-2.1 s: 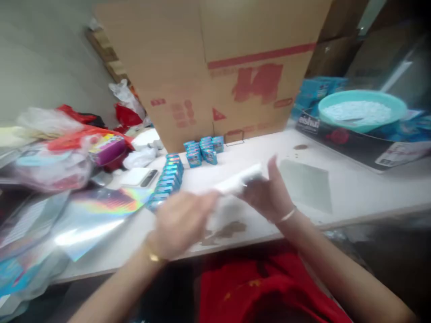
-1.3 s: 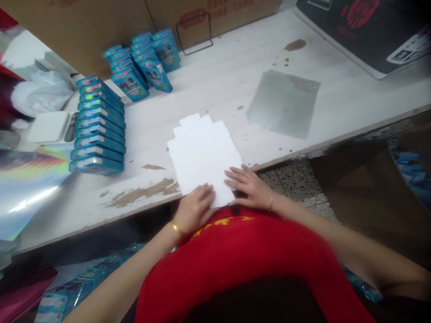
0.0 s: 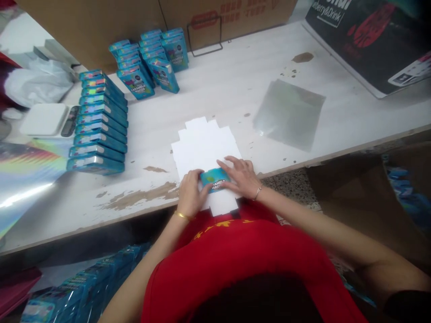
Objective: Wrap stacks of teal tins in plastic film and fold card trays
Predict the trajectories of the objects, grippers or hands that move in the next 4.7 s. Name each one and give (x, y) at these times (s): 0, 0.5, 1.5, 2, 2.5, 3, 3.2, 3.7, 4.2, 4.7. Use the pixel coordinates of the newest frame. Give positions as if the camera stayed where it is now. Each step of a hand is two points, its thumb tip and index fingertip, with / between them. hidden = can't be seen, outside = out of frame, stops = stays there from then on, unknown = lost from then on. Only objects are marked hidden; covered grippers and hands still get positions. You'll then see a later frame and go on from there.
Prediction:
teal and white card tray: (207, 159) (208, 160) (208, 163) (206, 144) (205, 143) (204, 142) (205, 142) (202, 139) (201, 137) (200, 141)
left hand: (212, 184)/(206, 171) (217, 194)/(219, 184) (207, 184)/(204, 190) (193, 166)/(195, 166) (191, 185)/(197, 169) (188, 169)/(190, 172) (194, 169)/(194, 173) (203, 172)/(207, 171) (205, 161)/(208, 157) unknown
right hand: (219, 186)/(218, 163) (226, 187)/(222, 185) (228, 203)/(242, 169) (242, 169)/(251, 149) (233, 160)/(229, 163) (233, 160)/(230, 166) (228, 168)/(220, 168) (228, 175)/(215, 168) (222, 169)/(211, 159) (213, 171)/(205, 162)

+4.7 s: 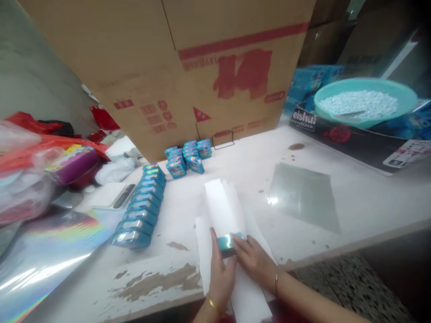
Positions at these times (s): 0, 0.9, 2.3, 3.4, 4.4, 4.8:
teal and white card tray: (224, 217) (218, 213) (226, 220) (227, 220) (218, 228) (238, 223)
right hand: (239, 252)/(230, 240) (241, 238)/(243, 222) (238, 239)/(235, 224) (238, 237)/(238, 231) (243, 234)/(247, 233) (267, 239)/(255, 223)

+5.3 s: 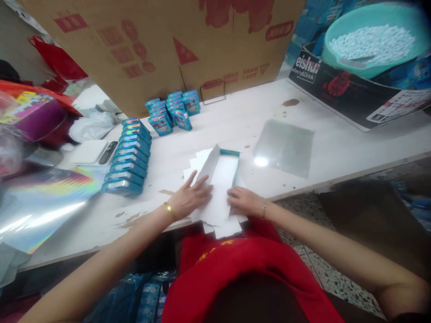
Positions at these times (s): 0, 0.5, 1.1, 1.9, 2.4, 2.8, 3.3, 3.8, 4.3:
teal and white card tray: (221, 182) (224, 179) (219, 179) (215, 177) (214, 174) (216, 173) (215, 173) (213, 160) (206, 176)
left hand: (200, 201)/(214, 201) (207, 217)/(226, 213) (209, 203)/(206, 208) (215, 195)/(208, 177) (216, 192)/(200, 176) (218, 191)/(207, 177) (217, 200)/(218, 203) (225, 194)/(229, 192) (232, 201)/(233, 203)
right hand: (228, 213)/(229, 204) (230, 212)/(233, 210) (233, 202)/(226, 199) (229, 204)/(227, 200) (225, 196)/(224, 181) (231, 198)/(222, 193) (228, 197)/(224, 199) (233, 186)/(237, 170) (230, 189)/(227, 179)

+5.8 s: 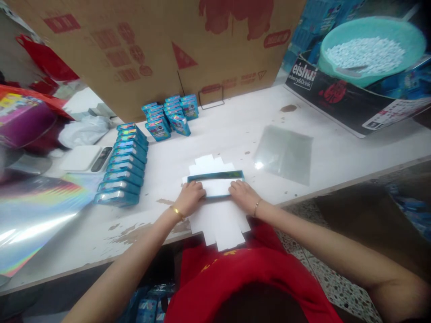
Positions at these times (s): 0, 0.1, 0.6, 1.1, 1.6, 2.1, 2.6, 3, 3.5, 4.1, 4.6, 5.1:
teal and white card tray: (215, 186) (216, 185) (216, 185) (215, 175) (209, 166) stops
stack of three teal tins: (178, 123) (178, 123) (178, 123) (178, 123) (175, 120) (174, 119) (173, 118) (186, 112) (206, 146) (204, 143) stops
stack of three teal tins: (158, 127) (158, 127) (158, 127) (158, 127) (158, 127) (158, 127) (158, 127) (158, 127) (158, 127) (155, 127) (157, 129) (169, 154)
left hand: (205, 197)/(203, 200) (206, 199)/(201, 202) (225, 178)/(226, 173) (210, 160)/(209, 159) (186, 132)/(176, 101) (178, 128)/(176, 105) (179, 128)/(174, 104) (190, 128)/(172, 92) (208, 159)/(212, 130) (159, 136)/(156, 110) (163, 135)/(152, 110) (179, 170)/(139, 129)
right hand: (231, 193)/(232, 194) (227, 195)/(231, 195) (227, 196)/(228, 196) (230, 188)/(240, 167) (226, 177)/(227, 161) (221, 175)/(222, 157) (220, 172)/(221, 157) (224, 173)/(221, 154) (224, 173)/(220, 153) (221, 173)/(218, 155) stops

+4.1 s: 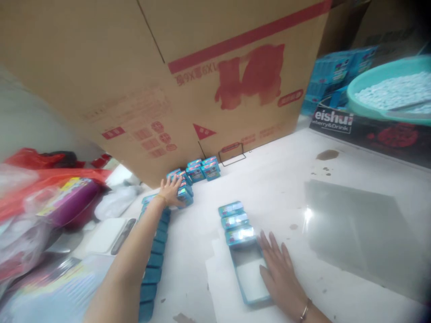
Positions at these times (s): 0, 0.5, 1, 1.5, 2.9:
teal and white card tray: (246, 265) (246, 265) (246, 265) (249, 259) (260, 292)
stack of three teal tins: (181, 192) (182, 194) (197, 270) (253, 268) (257, 282)
left hand: (185, 204)/(181, 176) (188, 203)/(178, 178) outside/(161, 247) (257, 302)/(256, 244) outside/(352, 307)
right hand: (267, 263)/(258, 237) (266, 262)/(259, 238) (266, 264)/(256, 239) (273, 271)/(261, 246) (338, 239)/(344, 247)

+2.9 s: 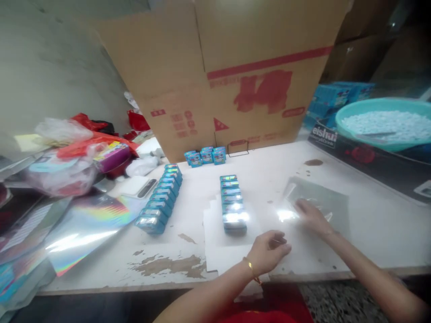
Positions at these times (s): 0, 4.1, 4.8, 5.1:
teal and white card tray: (234, 221) (197, 291) (213, 274) (218, 264)
stack of three teal tins: (231, 188) (210, 247) (224, 242) (228, 232)
stack of three teal tins: (234, 215) (188, 309) (207, 291) (212, 279)
clear plastic film sleeve: (313, 204) (237, 219) (235, 207) (235, 203)
left hand: (291, 247)/(284, 232) (193, 261)/(198, 246) (214, 250)/(217, 236) (218, 241)/(222, 230)
right hand: (292, 205)/(295, 212) (238, 242)/(237, 248) (239, 223)/(234, 224) (242, 217)/(235, 217)

